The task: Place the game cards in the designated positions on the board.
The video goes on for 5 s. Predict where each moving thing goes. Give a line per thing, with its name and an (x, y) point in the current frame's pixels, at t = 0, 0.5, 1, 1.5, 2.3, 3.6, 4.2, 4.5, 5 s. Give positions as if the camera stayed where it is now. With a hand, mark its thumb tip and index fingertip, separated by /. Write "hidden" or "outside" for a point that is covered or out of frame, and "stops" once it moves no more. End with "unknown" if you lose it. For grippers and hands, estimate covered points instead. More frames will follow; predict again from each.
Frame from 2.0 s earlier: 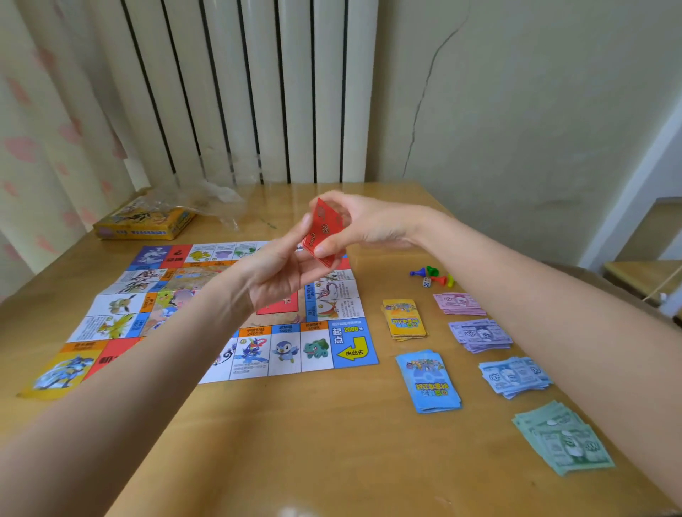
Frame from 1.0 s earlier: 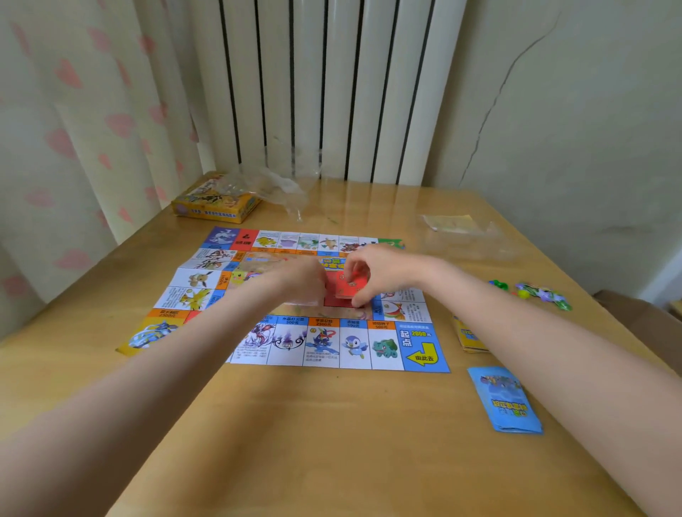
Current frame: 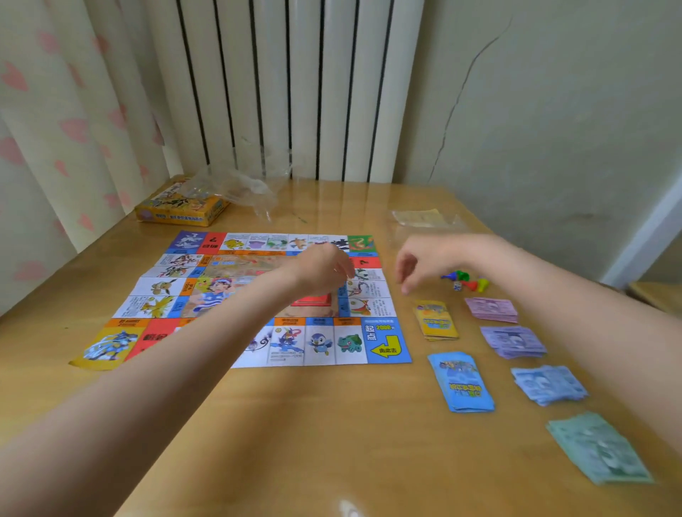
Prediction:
yellow card deck: (436, 320) (437, 317) (397, 260) (375, 244) (329, 240) (300, 221) (104, 271) (85, 283) (88, 282)
yellow card with blue character: hidden hidden hidden hidden (353, 254) (322, 260) (159, 293) (124, 300) (127, 276)
left hand: (338, 271)/(354, 271) (380, 288)/(394, 290) (388, 237)/(427, 270) (376, 253)/(390, 251) (335, 253)/(343, 254) (307, 243)/(309, 236) (121, 290)/(125, 280) (108, 299)/(113, 291) (115, 297)/(118, 285)
right hand: (400, 293)/(393, 281) (432, 337)/(425, 304) (389, 262)/(390, 257) (377, 244)/(395, 243) (356, 266)/(353, 253) (337, 247)/(343, 239) (192, 284)/(182, 261) (164, 296)/(154, 268) (163, 264)/(166, 256)

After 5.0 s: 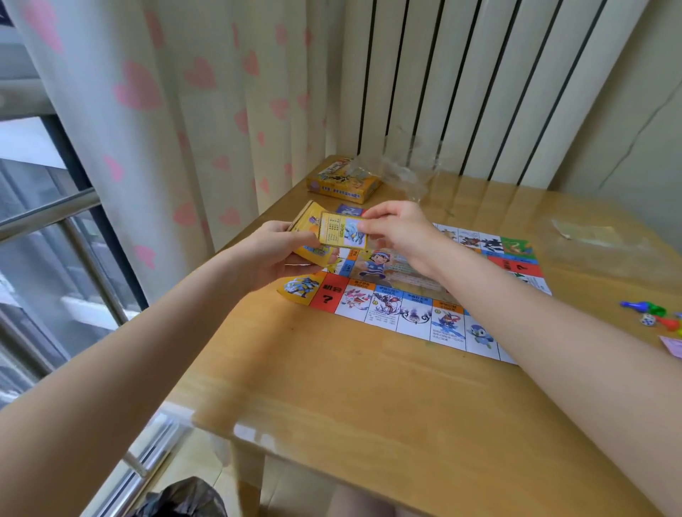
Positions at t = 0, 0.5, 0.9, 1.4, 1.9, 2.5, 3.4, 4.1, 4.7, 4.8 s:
yellow card deck: (310, 230) (301, 232) (290, 228) (263, 233) (277, 237) (316, 230) (294, 206) (278, 216) (276, 219) (281, 218)
yellow card with blue character: (343, 231) (327, 253) (313, 246) (274, 276) (280, 274) stops
yellow card with brown character: hidden hidden hidden hidden hidden (343, 240) (393, 215) (310, 236) stops
left hand: (321, 247)/(324, 238) (309, 251)/(313, 247) (296, 246)/(301, 241) (262, 247)/(268, 241) (287, 246)/(290, 242) (327, 239)/(333, 241) (304, 216)/(305, 213) (288, 223)/(289, 222) stops
right hand: (356, 228)/(360, 222) (331, 233)/(325, 229) (330, 236)/(327, 229) (287, 265)/(290, 260) (306, 225)/(306, 239) (354, 254)/(355, 248) (410, 214)/(408, 197) (312, 237)/(319, 228) (316, 231)/(335, 217) (322, 249)/(344, 222)

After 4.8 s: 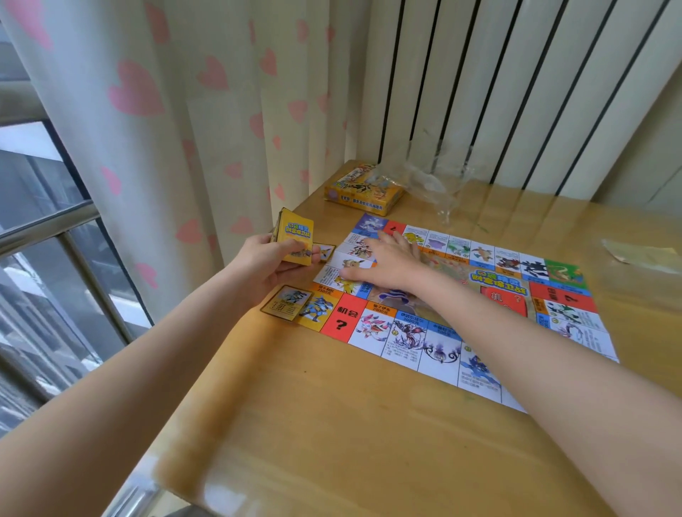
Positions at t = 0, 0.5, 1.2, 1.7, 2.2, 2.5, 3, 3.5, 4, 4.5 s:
yellow card deck: (295, 236) (297, 229) (280, 237) (282, 238) (279, 237) (280, 239) (295, 248) (357, 252) (381, 246) (399, 244)
yellow card with red character: hidden hidden hidden hidden hidden hidden hidden (408, 219) (414, 263) (442, 259)
left hand: (306, 246)/(306, 242) (305, 240)/(308, 236) (292, 247)/(294, 243) (294, 248)/(295, 243) (291, 248)/(293, 244) (290, 250)/(292, 246) (308, 257)/(308, 255) (361, 242)/(378, 254) (396, 262)/(398, 259) (414, 255)/(414, 257)
right hand: (339, 270)/(364, 238) (349, 279)/(360, 243) (338, 272)/(322, 264) (341, 265)/(323, 261) (329, 263)/(312, 253) (299, 311)/(296, 290) (317, 255)/(328, 262) (407, 224)/(415, 230) (443, 236)/(437, 221) (444, 264)/(446, 253)

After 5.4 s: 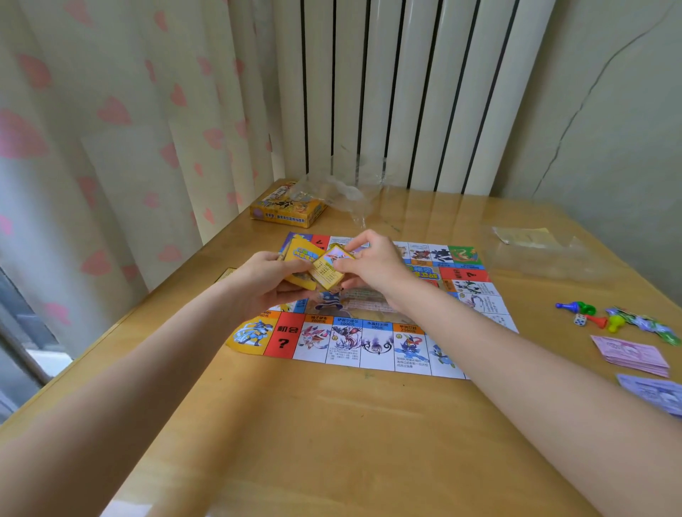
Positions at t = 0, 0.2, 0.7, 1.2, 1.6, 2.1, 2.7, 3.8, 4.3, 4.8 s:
yellow card deck: (300, 259) (298, 251) (300, 248) (229, 215) (226, 232) (227, 239) (254, 235) (308, 213) (340, 209) (321, 216)
yellow card with red character: (331, 267) (325, 270) (327, 270) (292, 233) (258, 250) (256, 254) hidden hidden hidden hidden
yellow card with green character: hidden hidden hidden hidden hidden hidden (296, 197) (343, 210) (393, 214) (379, 230)
left hand: (314, 267)/(312, 269) (308, 259)/(308, 261) (302, 247)/(306, 249) (239, 218)/(239, 216) (235, 235)/(233, 235) (235, 241)/(237, 240) (259, 227)/(272, 236) (325, 216)/(324, 217) (350, 211)/(353, 210) (332, 218)/(335, 216)
right hand: (333, 266)/(345, 254) (342, 252)/(348, 254) (346, 244)/(342, 240) (312, 229)/(312, 226) (272, 245)/(284, 241) (266, 248)/(276, 244) (299, 199)/(305, 205) (353, 202)/(356, 192) (396, 226)/(397, 206) (382, 232)/(384, 219)

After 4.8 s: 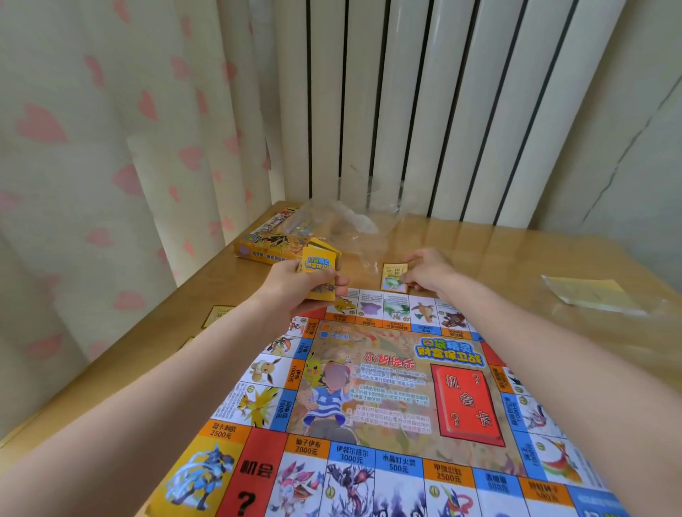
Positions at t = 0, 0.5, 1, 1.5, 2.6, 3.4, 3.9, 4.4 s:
yellow card deck: (320, 269) (328, 271) (362, 283) (324, 285) (409, 366) (425, 498) (433, 514) (402, 432)
yellow card with blue-red character: hidden hidden (374, 280) (355, 291) (440, 401) outside outside outside
left hand: (334, 272)/(339, 269) (346, 274)/(349, 272) (361, 282)/(382, 288) (345, 301)/(348, 301) (425, 396)/(421, 390) outside (466, 514)/outside (412, 447)/(428, 464)
right hand: (400, 281)/(402, 263) (407, 250)/(402, 250) (389, 276)/(379, 261) (380, 289)/(374, 282) (431, 396)/(431, 360) outside (456, 489)/(480, 501) (479, 460)/(464, 433)

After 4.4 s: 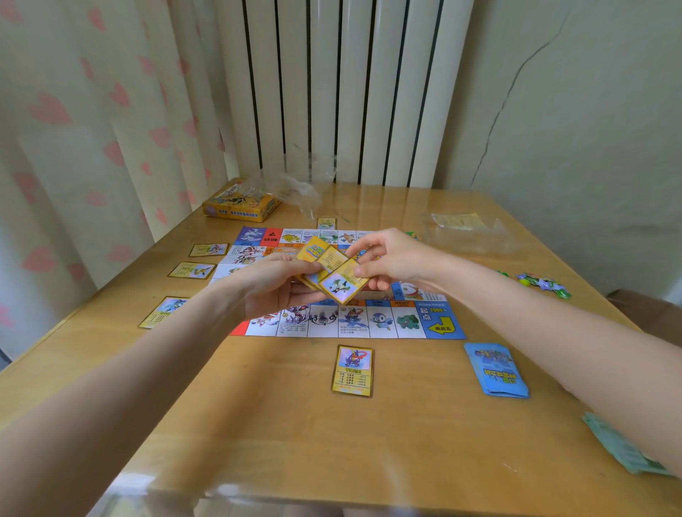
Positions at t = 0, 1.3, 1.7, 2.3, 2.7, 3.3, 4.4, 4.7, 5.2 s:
yellow card deck: (315, 260) (380, 245) (375, 241) (375, 211) (355, 222) (345, 231) (186, 243) (182, 238) (226, 226)
yellow card with green-white character: (342, 280) (447, 265) stops
yellow card with yellow character: hidden (390, 251) (384, 247) (384, 217) (364, 227) (356, 236) (197, 248) (194, 242) (246, 231)
clear plastic bag with yellow paper: (468, 230) (468, 230) (472, 232) (469, 217) (462, 214) stops
left hand: (321, 268)/(329, 272) (385, 251)/(387, 254) (380, 247)/(382, 249) (378, 218)/(383, 220) (359, 229)/(362, 229) (349, 235)/(352, 237) (192, 247)/(194, 248) (188, 241)/(189, 241) (240, 234)/(247, 233)
right hand: (355, 272)/(347, 260) (456, 265)/(460, 259) (445, 251)/(435, 232) (454, 221)/(448, 219) (389, 251)/(389, 229) (389, 257)/(393, 234) (219, 252)/(217, 249) (226, 243)/(219, 238) (250, 221)/(257, 223)

